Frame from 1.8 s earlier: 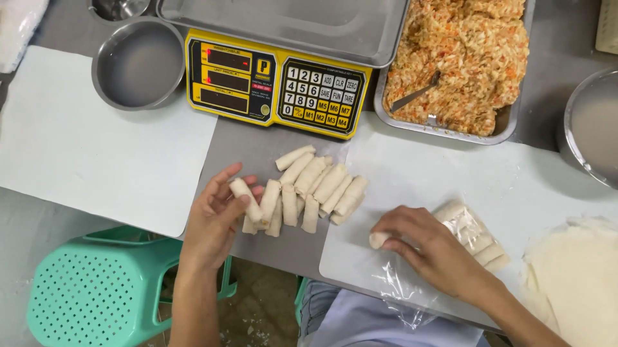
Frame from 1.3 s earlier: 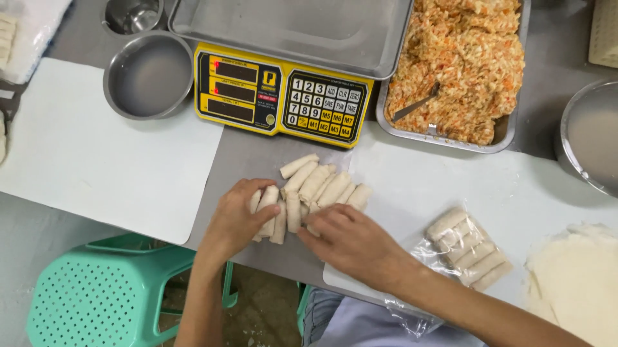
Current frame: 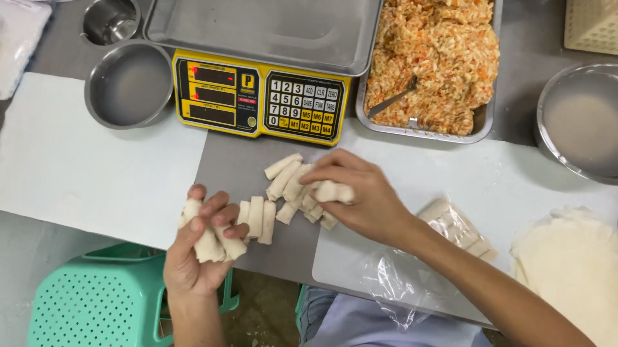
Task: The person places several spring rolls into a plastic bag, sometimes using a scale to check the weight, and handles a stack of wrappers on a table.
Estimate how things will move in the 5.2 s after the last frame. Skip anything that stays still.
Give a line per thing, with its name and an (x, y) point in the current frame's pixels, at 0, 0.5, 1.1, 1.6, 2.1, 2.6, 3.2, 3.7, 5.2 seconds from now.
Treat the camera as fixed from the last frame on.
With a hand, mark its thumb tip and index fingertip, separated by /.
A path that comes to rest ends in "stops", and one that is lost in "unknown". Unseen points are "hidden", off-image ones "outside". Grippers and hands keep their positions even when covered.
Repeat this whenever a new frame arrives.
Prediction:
clear plastic bag with a row of spring rolls: (451, 236) (451, 236) (451, 236) (451, 236) (451, 236) (451, 236) (380, 252) outside outside
handful of spring rolls: (210, 236) (167, 245) (245, 202) (271, 174) (285, 140) (363, 222) (333, 241) (219, 18) (261, 28)
pair of spring rolls: (333, 193) (332, 186) (331, 177) (378, 193) (388, 194) (436, 239) (510, 281) (448, 47) (309, 22)
left hand: (199, 223)/(195, 198) (180, 230)/(165, 216) (267, 200)/(258, 183) (273, 185)/(278, 170) (255, 140)/(262, 139) (370, 229)/(379, 211) (378, 231)/(370, 225) outside outside
right hand: (311, 191)/(302, 176) (278, 187)/(279, 195) (348, 131)/(298, 144) (377, 167)/(353, 162) (383, 167)/(359, 161) (432, 208)/(429, 193) (509, 283)/(482, 244) (417, 37)/(406, 17) outside

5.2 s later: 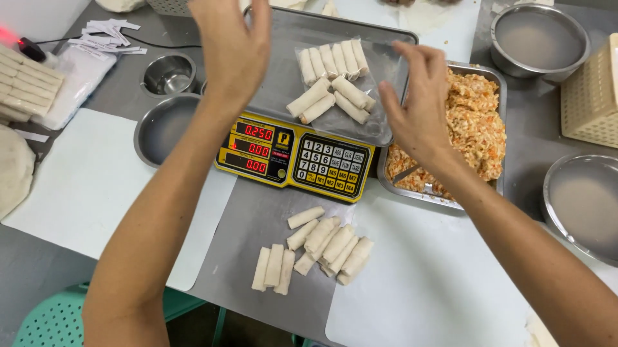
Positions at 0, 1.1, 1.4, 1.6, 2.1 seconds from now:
clear plastic bag with a row of spring rolls: (333, 69) (333, 69) (333, 69) (333, 83) (308, 291)
handful of spring rolls: (312, 100) (305, 86) (245, 128) (179, 162) (84, 220)
left hand: (260, 0)/(259, 8) (311, 66)/(292, 50) (233, 106)/(240, 82) (157, 148)/(169, 114) (47, 212)/(55, 175)
right hand: (385, 83)/(397, 42) (313, 108)/(319, 67) (315, 159)/(337, 88) (336, 132)/(337, 128) (247, 149)/(262, 156)

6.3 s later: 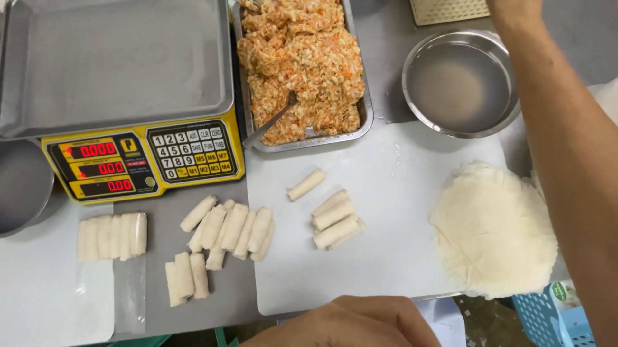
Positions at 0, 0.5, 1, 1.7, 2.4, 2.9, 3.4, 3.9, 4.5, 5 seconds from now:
handful of spring rolls: (336, 221) (336, 221) (336, 221) (336, 221) (336, 221) (336, 221) (336, 221) (336, 221) (336, 227) (395, 239)
single spring roll: (306, 184) (306, 184) (306, 184) (306, 184) (306, 184) (306, 184) (306, 184) (314, 189) (342, 204) (342, 204)
second clear plastic bag: hidden (386, 282) (418, 301) (449, 275) (407, 246) (383, 275) (396, 261) (409, 280) stops
left hand: outside (381, 325)/(354, 219) (381, 317)/(379, 240) (438, 269)/(431, 269) (403, 268)/(414, 236) (432, 263)/(399, 220) (342, 311)/(346, 305) (309, 200)/(306, 183) (302, 216)/(315, 186) (381, 249)/(370, 209)

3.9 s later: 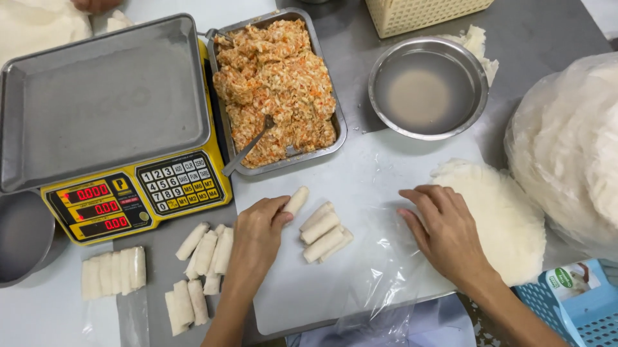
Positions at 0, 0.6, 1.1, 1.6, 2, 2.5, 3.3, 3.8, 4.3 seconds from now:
handful of spring rolls: (324, 233) (321, 236) (374, 241) (398, 251) (407, 247) (448, 266) (427, 268) (438, 250) (417, 245)
single spring roll: (295, 202) (318, 214) (318, 214) (318, 214) (318, 214) (316, 215) (409, 250) hidden hidden
left hand: (292, 212)/(288, 197) (288, 229)/(296, 199) (357, 252)/(343, 215) (394, 257)/(392, 226) (408, 269)/(397, 226) (313, 236)/(322, 208) (407, 261)/(410, 238) (440, 284)/(430, 235) (425, 259)/(422, 205)
right hand: (393, 212)/(398, 199) (334, 235)/(316, 239) (407, 235)/(380, 216) (420, 254)/(404, 230) (421, 255)/(406, 231) (466, 233)/(440, 239) (428, 264)/(410, 231) (434, 255)/(421, 220) (501, 243)/(460, 206)

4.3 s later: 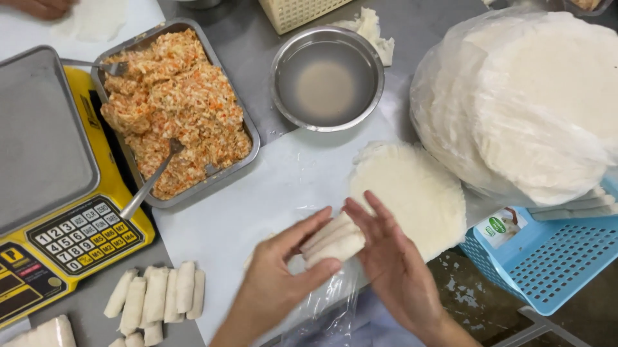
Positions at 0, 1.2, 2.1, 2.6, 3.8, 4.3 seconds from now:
handful of spring rolls: (333, 241) (303, 84) (249, 228) (282, 270) (333, 220) (323, 218)
second clear plastic bag: (326, 284) (326, 284) (326, 242) (324, 229) (339, 163) (343, 139)
left hand: (333, 256)/(325, 202) (300, 100)/(312, 67) (244, 244)/(235, 184) (296, 293)/(282, 268) (319, 244)/(323, 205) (307, 247)/(312, 194)
right hand: (395, 224)/(360, 194) (323, 330)/(323, 335) (333, 276)/(338, 279) (284, 290)/(286, 291) (336, 256)/(341, 239) (330, 258)/(335, 246)

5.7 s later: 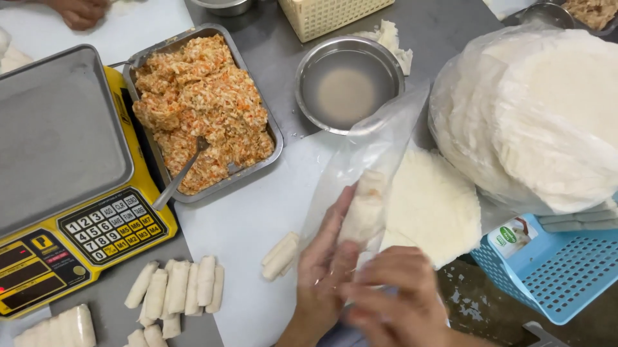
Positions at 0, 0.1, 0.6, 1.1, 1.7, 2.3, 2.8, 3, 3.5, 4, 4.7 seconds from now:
handful of spring rolls: (364, 209) (356, 216) (357, 199) (339, 205) (332, 219) (322, 239) (371, 286) (357, 266) (368, 285) (375, 279) (339, 252)
second clear plastic bag: (367, 183) (354, 191) (363, 197) (319, 220) (330, 226) (307, 260) (349, 285) (338, 272) (351, 284) (357, 278) (323, 274)
left hand: (347, 238)/(355, 194) (345, 250)/(340, 194) (362, 241)/(340, 173) (334, 240)/(318, 181) (339, 255)/(285, 196) (304, 269)/(299, 212) (337, 316)/(352, 247) (343, 302)/(349, 233) (348, 300)/(334, 246) (367, 296)/(360, 253) (343, 278)/(324, 242)
right hand: (326, 300)/(322, 288) (373, 283)/(375, 267) (344, 323)/(390, 296) (359, 303)/(369, 246) (344, 262)/(342, 280) (353, 213)/(333, 179) (367, 206)/(371, 221) (334, 205)/(333, 212) (346, 196)/(340, 204) (346, 197)/(338, 208) outside/(356, 342)

